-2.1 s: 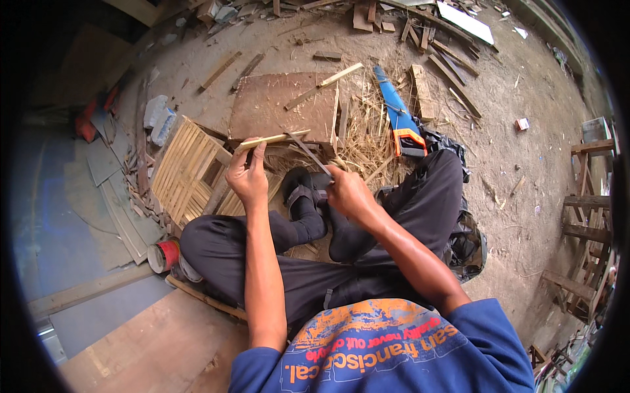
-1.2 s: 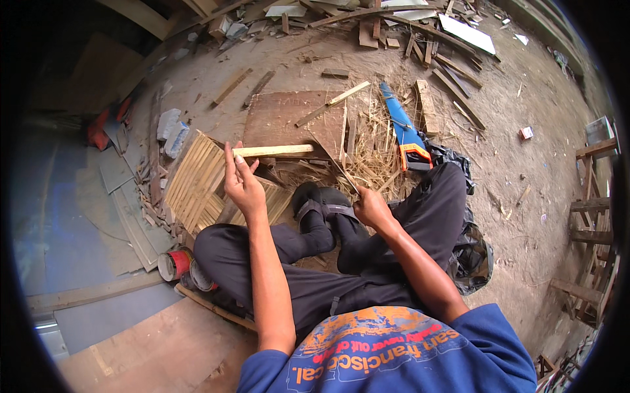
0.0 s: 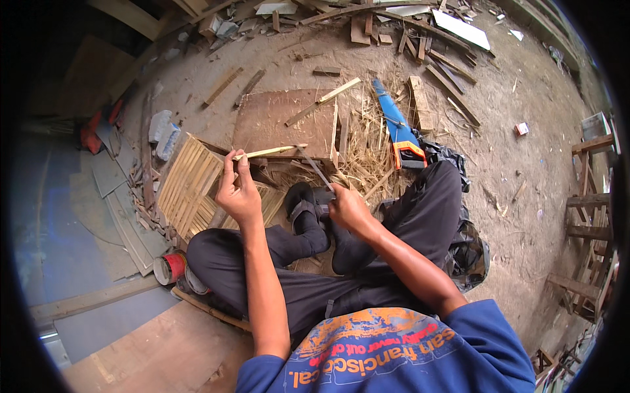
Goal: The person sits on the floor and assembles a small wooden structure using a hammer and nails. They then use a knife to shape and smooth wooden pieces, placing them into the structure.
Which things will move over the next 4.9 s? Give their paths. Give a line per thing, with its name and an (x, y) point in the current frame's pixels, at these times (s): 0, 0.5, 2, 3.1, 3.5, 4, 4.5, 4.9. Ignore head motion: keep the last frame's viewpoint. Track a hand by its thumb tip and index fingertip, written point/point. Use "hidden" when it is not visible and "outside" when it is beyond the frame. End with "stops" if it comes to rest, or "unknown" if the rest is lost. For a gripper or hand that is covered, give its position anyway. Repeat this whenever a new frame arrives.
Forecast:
long knife: (317, 171) (323, 165) (268, 144) (262, 137) (255, 137) (246, 139) (246, 141) (269, 140)
left hand: (241, 161)/(233, 152) (242, 157)/(236, 150) (249, 139)/(241, 133) (254, 146)/(247, 138) (255, 146)/(247, 139) (244, 148)/(237, 141) stops
right hand: (331, 204)/(327, 188) (339, 203)/(337, 190) (299, 195)/(296, 173) (292, 182)/(290, 168) (290, 179)/(288, 167) (281, 179)/(281, 168) (283, 181)/(282, 169) (293, 179)/(292, 167)

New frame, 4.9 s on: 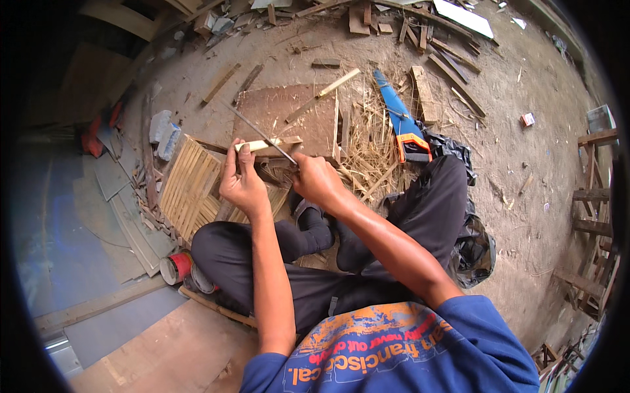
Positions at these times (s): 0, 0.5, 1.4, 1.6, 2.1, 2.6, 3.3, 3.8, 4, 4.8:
long knife: (268, 140) (280, 156) (266, 159) (284, 150) (300, 158) (283, 151) (297, 151) (365, 121) (406, 86) (314, 110)
pale bamboo strip: (268, 143) (273, 144) (265, 147) (266, 146) (267, 144) (266, 143) (266, 142) (278, 136) (315, 144) (302, 178)
left hand: (244, 148)/(237, 141) (248, 153)/(239, 146) (241, 154)/(234, 147) (239, 153)/(232, 145) (244, 150)/(237, 143) (248, 147)/(239, 140) (243, 145)/(236, 138) (210, 174)/(213, 162) (243, 169)/(248, 158) (281, 150)/(273, 145)
right hand: (293, 179)/(292, 167) (297, 179)/(297, 170) (298, 183)/(298, 174) (303, 183)/(304, 175) (314, 185)/(316, 178) (322, 194)/(326, 188) (327, 189)/(334, 188) (340, 163)/(337, 163) (349, 125)/(346, 125) (319, 172)/(333, 159)

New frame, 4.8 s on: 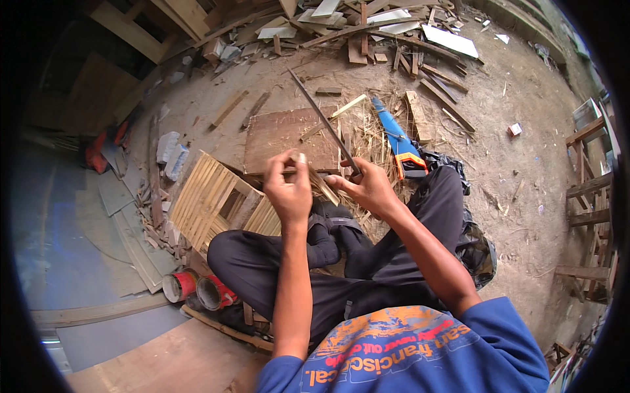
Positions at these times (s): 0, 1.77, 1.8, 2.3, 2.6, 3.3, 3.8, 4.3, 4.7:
long knife: (328, 126) (286, 160) (285, 157) (279, 157) (280, 166) (283, 165) (304, 164) (292, 162) (307, 162)
pale bamboo strip: (319, 183) (297, 170) (298, 170) (295, 169) (294, 169) (295, 165) stops
left hand: (301, 158)/(294, 153) (288, 176)/(276, 169) (289, 176)/(277, 169) (283, 174)/(274, 169) (282, 173)/(273, 167) (282, 168)/(275, 163) (289, 164)/(281, 159) (286, 169)/(278, 163) (285, 167)/(276, 162)
right hand: (333, 179)/(343, 170) (320, 200)/(313, 176) (320, 199)/(313, 175) (320, 201)/(311, 177) (321, 199)/(314, 179) (323, 199)/(318, 186) (335, 196)/(332, 184) stops

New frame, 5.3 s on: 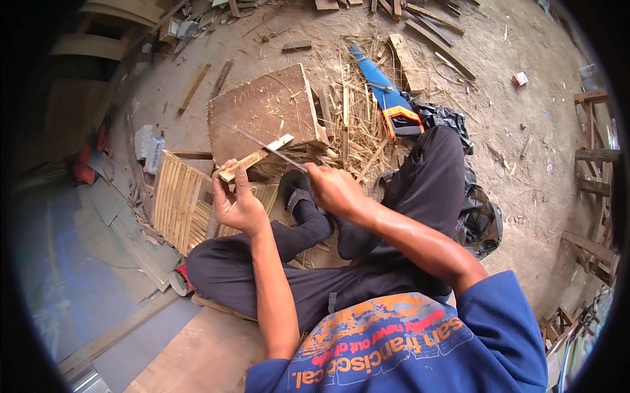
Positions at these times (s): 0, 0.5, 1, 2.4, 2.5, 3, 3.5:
long knife: (273, 150) (284, 160) (301, 145) (257, 149) (283, 143) (310, 145) (364, 122)
pale bamboo strip: (257, 157) (258, 155) (256, 154) (256, 152) (256, 149) (254, 147) (240, 160)
left hand: (240, 166)/(228, 161) (243, 161)/(232, 155) (239, 161)/(229, 156) (233, 158)/(224, 155) (234, 157)/(225, 153) (229, 153)/(221, 151) (203, 185)/(203, 187)
right hand: (323, 178)/(320, 169) (326, 186)/(321, 175) (332, 182)/(330, 173) (314, 178)/(311, 170) (320, 175)/(318, 167) (337, 175)/(336, 167) (366, 140)/(373, 146)

